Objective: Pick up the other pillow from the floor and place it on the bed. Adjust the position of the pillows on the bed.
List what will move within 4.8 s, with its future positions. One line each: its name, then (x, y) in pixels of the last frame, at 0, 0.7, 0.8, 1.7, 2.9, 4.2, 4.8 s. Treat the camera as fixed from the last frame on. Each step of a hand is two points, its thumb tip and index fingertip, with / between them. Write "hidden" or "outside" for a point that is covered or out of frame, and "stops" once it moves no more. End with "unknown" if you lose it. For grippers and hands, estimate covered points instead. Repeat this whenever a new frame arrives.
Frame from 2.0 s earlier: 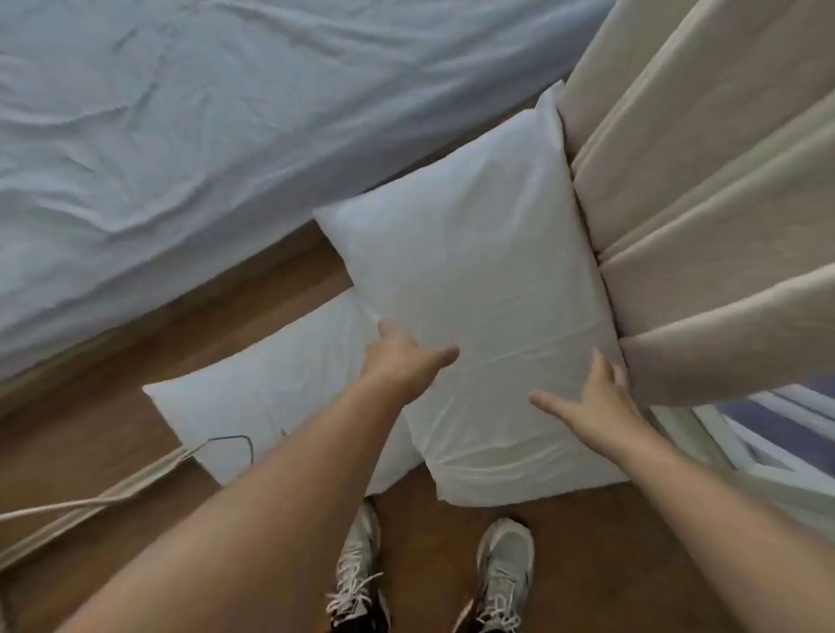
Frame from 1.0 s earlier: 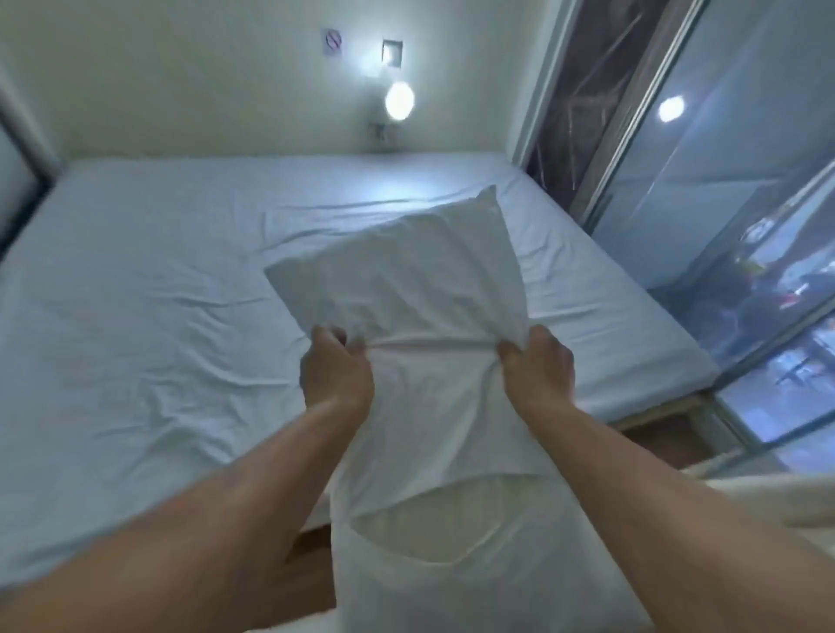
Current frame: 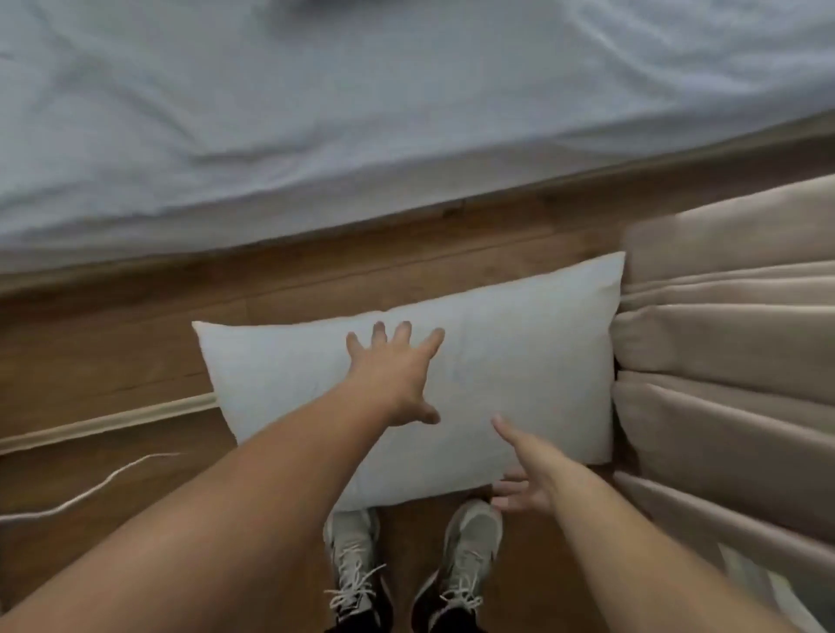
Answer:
white pillow: (424, 392) (415, 394) (404, 371) outside outside outside outside
left hand: (441, 414)/(441, 326) (389, 355)/(396, 352) (345, 321)/(354, 317) outside outside outside outside
right hand: (483, 419)/(503, 447) (457, 429)/(483, 449) (448, 399)/(476, 424) outside outside outside outside

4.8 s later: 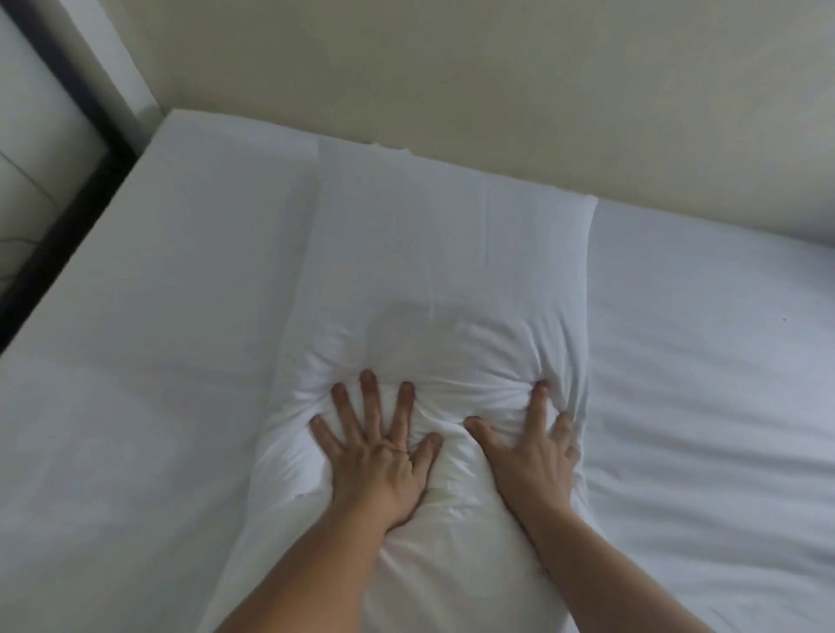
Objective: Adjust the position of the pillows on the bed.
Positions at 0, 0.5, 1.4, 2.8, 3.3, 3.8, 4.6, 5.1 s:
white pillow: (431, 405) (414, 407) (12, 427) (288, 425) (238, 406) (263, 386) (276, 389) (288, 369)
left hand: (433, 429)/(401, 379) (382, 430)/(375, 382) outside (194, 350)/(187, 344) outside (66, 412)/(22, 356) (12, 419)/(17, 394) (67, 491)/(71, 411)
right hand: (470, 415)/(547, 380) (491, 430)/(514, 393) (124, 406)/(207, 423) (287, 476)/(342, 496) (357, 306)/(353, 318) (227, 421)/(331, 411) (307, 443)/(345, 482) (218, 495)/(297, 432)

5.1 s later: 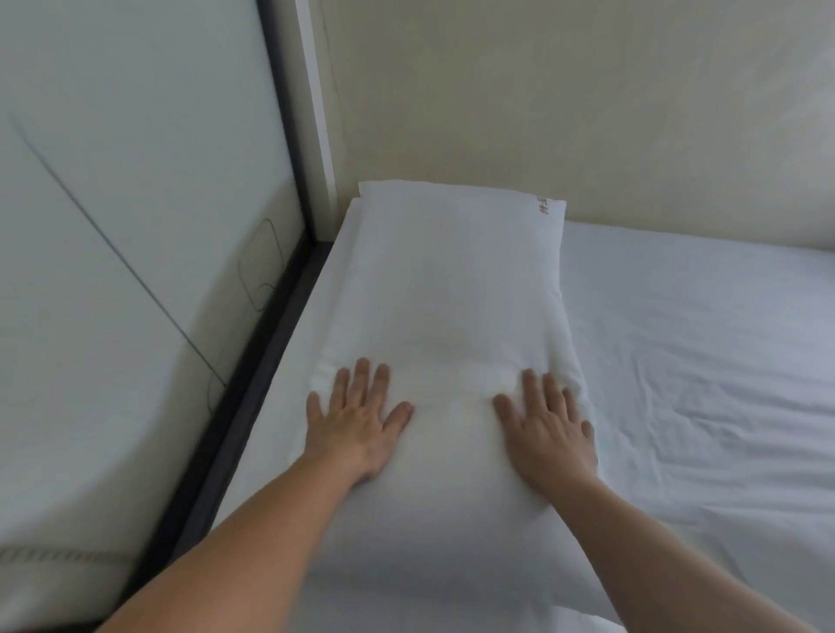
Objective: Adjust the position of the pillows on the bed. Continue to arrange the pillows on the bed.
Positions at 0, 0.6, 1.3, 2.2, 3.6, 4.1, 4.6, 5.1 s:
white pillow: (783, 574) (783, 574) outside outside outside outside outside outside
left hand: (404, 403)/(382, 363) (662, 485)/(615, 419) outside unknown
right hand: (503, 398)/(530, 369) (811, 577)/(800, 489) outside unknown

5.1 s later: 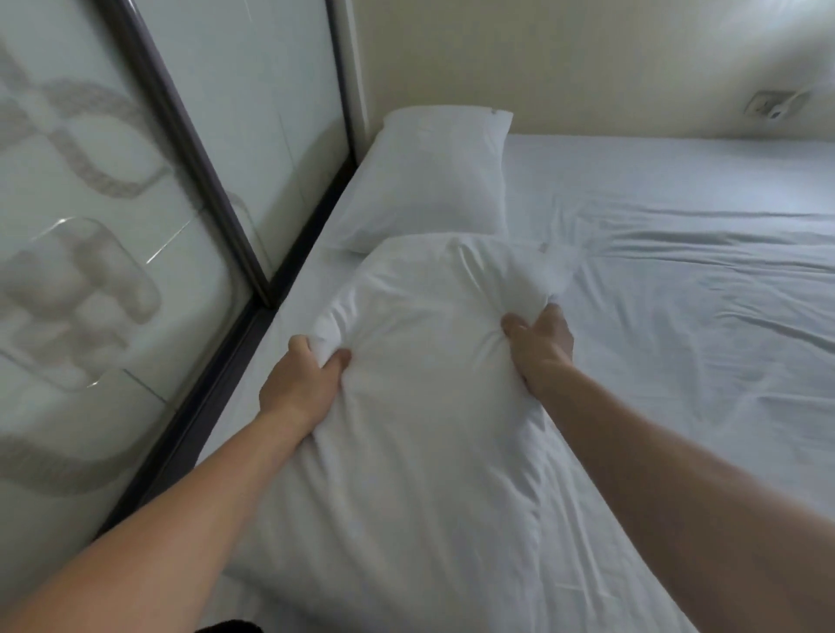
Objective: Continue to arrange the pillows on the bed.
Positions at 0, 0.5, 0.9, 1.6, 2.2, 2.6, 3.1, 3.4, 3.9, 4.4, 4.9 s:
white pillow: (417, 424) (403, 403) (384, 407) (373, 427) (375, 395) stops
left hand: (345, 347)/(314, 353) (317, 354)/(311, 361) (296, 372)/(265, 400) (254, 403)/(239, 428) (345, 403)/(328, 368) (342, 395)/(316, 364) (329, 369)/(301, 340) (265, 406)/(231, 404) (253, 459)/(222, 439) (98, 413)/(87, 399) unknown
right hand: (506, 316)/(538, 307) (494, 328)/(508, 316) (457, 344)/(485, 370) (452, 379)/(483, 403) (447, 400)/(469, 374) (413, 393)/(418, 354) (402, 300)/(415, 264) (472, 295)/(499, 284) (426, 326)/(442, 301) (409, 292)/(422, 288) outside/(336, 591)

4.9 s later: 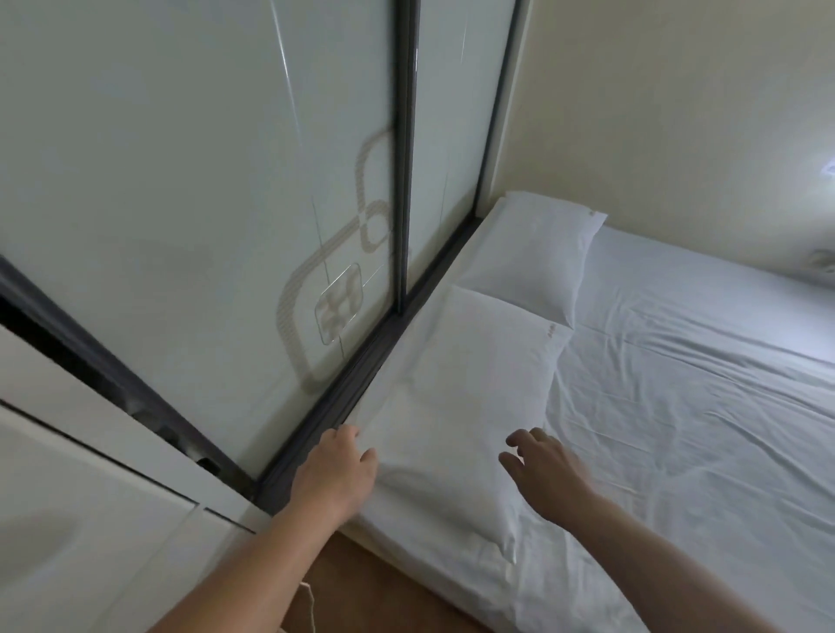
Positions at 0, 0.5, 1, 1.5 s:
left hand: (374, 443)/(358, 425) (390, 405)/(384, 389) (418, 403)/(399, 393) (394, 426)/(377, 418)
right hand: (502, 447)/(505, 434) (448, 407)/(451, 385) (436, 375)/(440, 359) (492, 376)/(495, 366)

